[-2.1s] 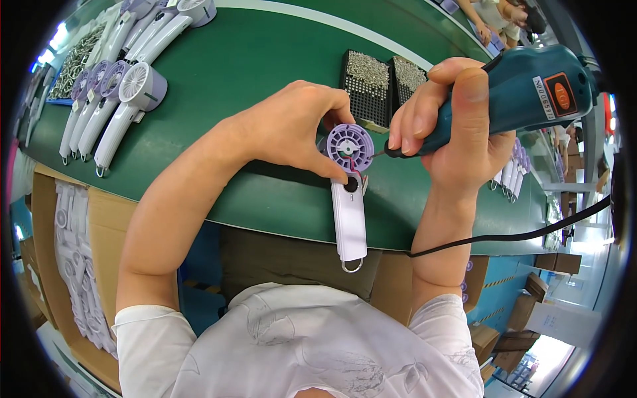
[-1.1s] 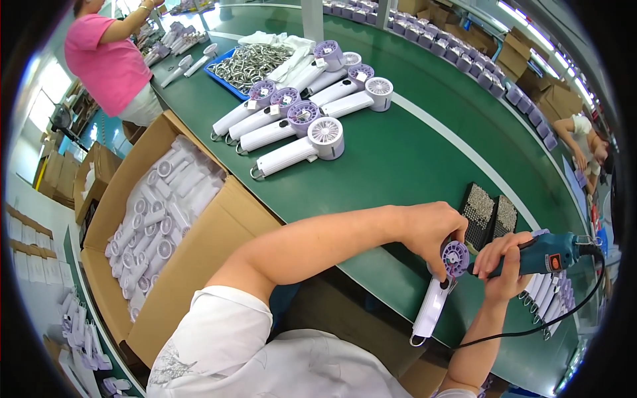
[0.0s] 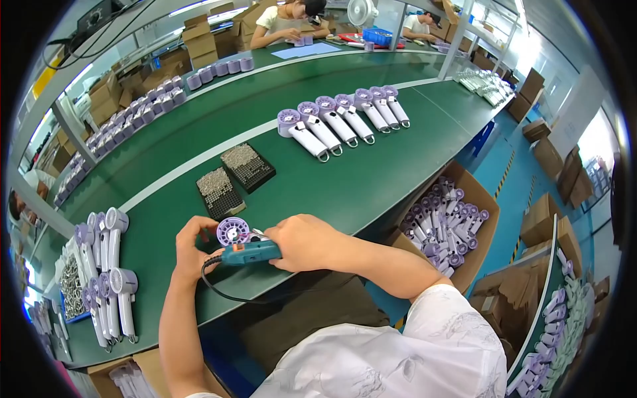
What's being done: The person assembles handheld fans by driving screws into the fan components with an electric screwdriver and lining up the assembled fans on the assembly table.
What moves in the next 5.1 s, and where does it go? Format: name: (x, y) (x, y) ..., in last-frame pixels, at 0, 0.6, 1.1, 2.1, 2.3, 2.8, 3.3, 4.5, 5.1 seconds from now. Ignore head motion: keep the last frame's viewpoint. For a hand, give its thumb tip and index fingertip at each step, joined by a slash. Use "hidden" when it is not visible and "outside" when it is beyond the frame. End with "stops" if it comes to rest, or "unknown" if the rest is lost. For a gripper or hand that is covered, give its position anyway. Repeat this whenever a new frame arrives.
teal electric screwdriver: (254, 254) (429, 107) (404, 94) (279, 131) (228, 160) (222, 202) (222, 208) (208, 134) (205, 144)
white and purple handheld fan: (249, 237) (424, 116) (406, 105) (392, 98) stops
white and purple handheld fan: (124, 301) (124, 301) (124, 301) (123, 317) (124, 291) (152, 244) (172, 222) (183, 213) (187, 215)
left hand: (234, 247)/(214, 228) (209, 237)/(203, 244) (208, 238)/(203, 246) (132, 311)/(120, 306) (135, 306)/(123, 306) (157, 245)/(169, 242) (191, 218)/(183, 220) (196, 213)/(200, 221) (198, 216)/(201, 222)
right hand: (279, 259)/(280, 240) (423, 123)/(434, 123) (402, 107)/(413, 109) (282, 139)/(276, 143) (210, 177)/(208, 181) (217, 236)/(216, 227) (217, 253)/(219, 231) (188, 132)/(186, 139) (182, 142)/(186, 151)

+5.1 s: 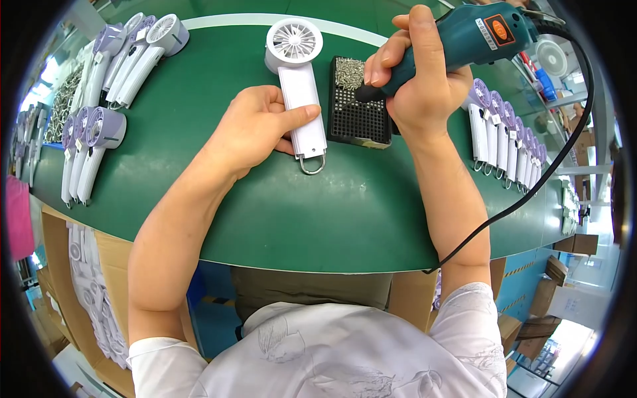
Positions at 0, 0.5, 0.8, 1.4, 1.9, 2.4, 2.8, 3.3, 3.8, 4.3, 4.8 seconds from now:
teal electric screwdriver: (448, 50) (443, 47) (438, 47) (480, 93) (465, 102) (448, 104) (443, 96) (445, 122) (374, 123) (378, 138) (382, 133)
white and purple handheld fan: (300, 92) (301, 91) (297, 91) (295, 91) (294, 93) (295, 92) (298, 86) (284, 162) (348, 221) (352, 232) (355, 230)
left hand: (317, 107)/(307, 112) (319, 106)/(306, 113) (317, 103)/(304, 112) (316, 100)/(309, 112) (317, 101)/(308, 114) (322, 103)/(311, 115) (323, 103)/(312, 111) (280, 189)/(251, 175) (319, 236)/(298, 211) (305, 197)/(323, 125) (304, 190)/(321, 125)
right hand: (417, 9)/(401, 21) (398, 11)/(382, 32) (392, 18)/(381, 26) (452, 55)/(412, 53) (412, 70)/(385, 72) (377, 79)/(368, 85) (374, 75)/(370, 80) (409, 131)/(400, 127) (355, 160)/(353, 164) (353, 158)/(355, 167) (361, 150)/(373, 170)

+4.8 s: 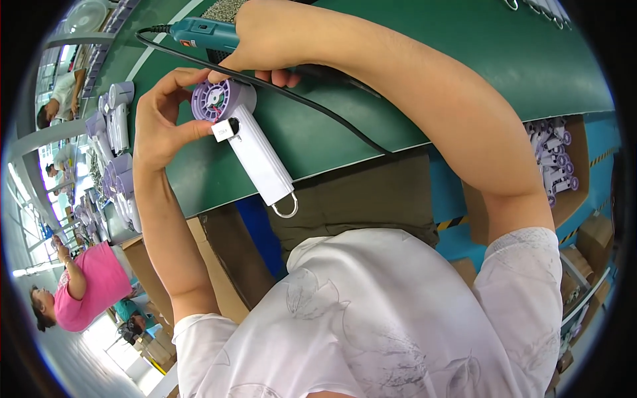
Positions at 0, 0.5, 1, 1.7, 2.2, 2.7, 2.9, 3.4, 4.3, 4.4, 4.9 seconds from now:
teal electric screwdriver: (234, 42) outside hidden outside outside hidden (98, 10) (82, 55) (122, 77) (116, 77) hidden
white and purple handheld fan: (245, 139) (254, 137) (258, 135) hidden hidden (255, 136) (254, 136) (251, 137) (258, 146) (256, 144) (266, 139)
left hand: (215, 129)/(206, 73) (229, 125)/(221, 75) (239, 125)/(228, 73) unknown
right hand: (224, 69)/(262, 73) (186, 1)/(236, 6) unknown

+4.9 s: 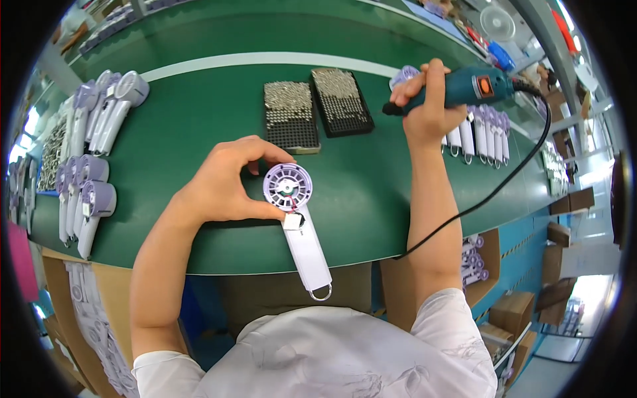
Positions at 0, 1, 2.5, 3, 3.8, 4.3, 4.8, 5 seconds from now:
teal electric screwdriver: (453, 92) (440, 84) (432, 163) (384, 103) (421, 39) (370, 49) (360, 47) (373, 51)
white and purple handheld fan: (300, 229) (302, 230) (318, 225) (317, 224) (312, 223) (305, 223) (305, 223) (301, 218)
left hand: (284, 214)/(288, 163) (284, 214)/(287, 161) (300, 211)/(304, 139) (299, 211)/(303, 143) (297, 208)/(299, 156) (286, 209)/(289, 159) (286, 209)/(287, 158) (281, 204)/(284, 154)
right hand: (433, 61)/(423, 65) (419, 59)/(410, 64) (439, 141)/(381, 119) (304, 101)/(309, 107) (392, 12)/(374, 19) (345, 29)/(337, 41) (317, 42)/(318, 59) (331, 39)/(328, 44)

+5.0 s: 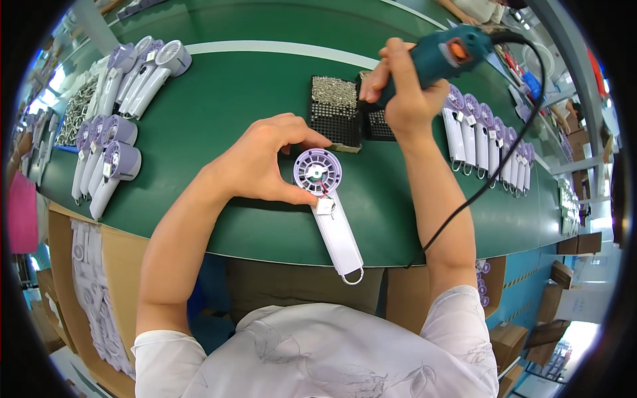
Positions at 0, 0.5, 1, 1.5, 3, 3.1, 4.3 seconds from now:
teal electric screwdriver: (426, 65) (449, 77) (423, 80) (348, 86) (519, 204) (528, 207) (563, 185)
white and purple handheld fan: (330, 213) (328, 210) (330, 211) (319, 211) (522, 182) (528, 187) (539, 177)
left hand: (313, 196)/(323, 147) (309, 194)/(318, 148) (309, 196)/(318, 149) (303, 192)/(305, 155) (309, 177)/(310, 148) (312, 177)/(313, 150) (321, 165)/(320, 159)
right hand: (389, 45)/(384, 49) (445, 58)/(392, 60) (375, 72)/(354, 86) (301, 127)/(315, 138) (497, 217)/(510, 211) (510, 217)/(521, 216) (568, 171)/(565, 165)

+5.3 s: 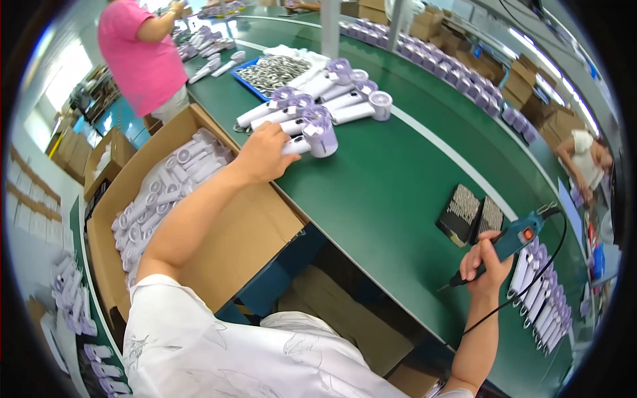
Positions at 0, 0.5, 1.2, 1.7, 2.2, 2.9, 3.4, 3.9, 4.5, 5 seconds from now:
teal electric screwdriver: (503, 247) (480, 242) (484, 252) (494, 244) (542, 199) (510, 189) (509, 187) (510, 191) (509, 199) (504, 203)
white and purple handheld fan: (302, 143) (436, 188) (428, 196) (421, 174) (432, 173) (436, 186) stops
left hand: (296, 156)/(288, 143) (432, 188)/(444, 197) (433, 232)/(444, 212) (426, 201)/(432, 192) (436, 187)/(431, 192) (441, 200)/(432, 207) stops
right hand: (485, 240)/(484, 233) (452, 251)/(449, 240) (448, 261)/(475, 239) (469, 251)/(479, 231) (531, 172)/(522, 173) (501, 170)/(491, 168) (494, 170)/(486, 172) (497, 172)/(491, 173) (501, 189)/(486, 180) (480, 188)/(476, 186)

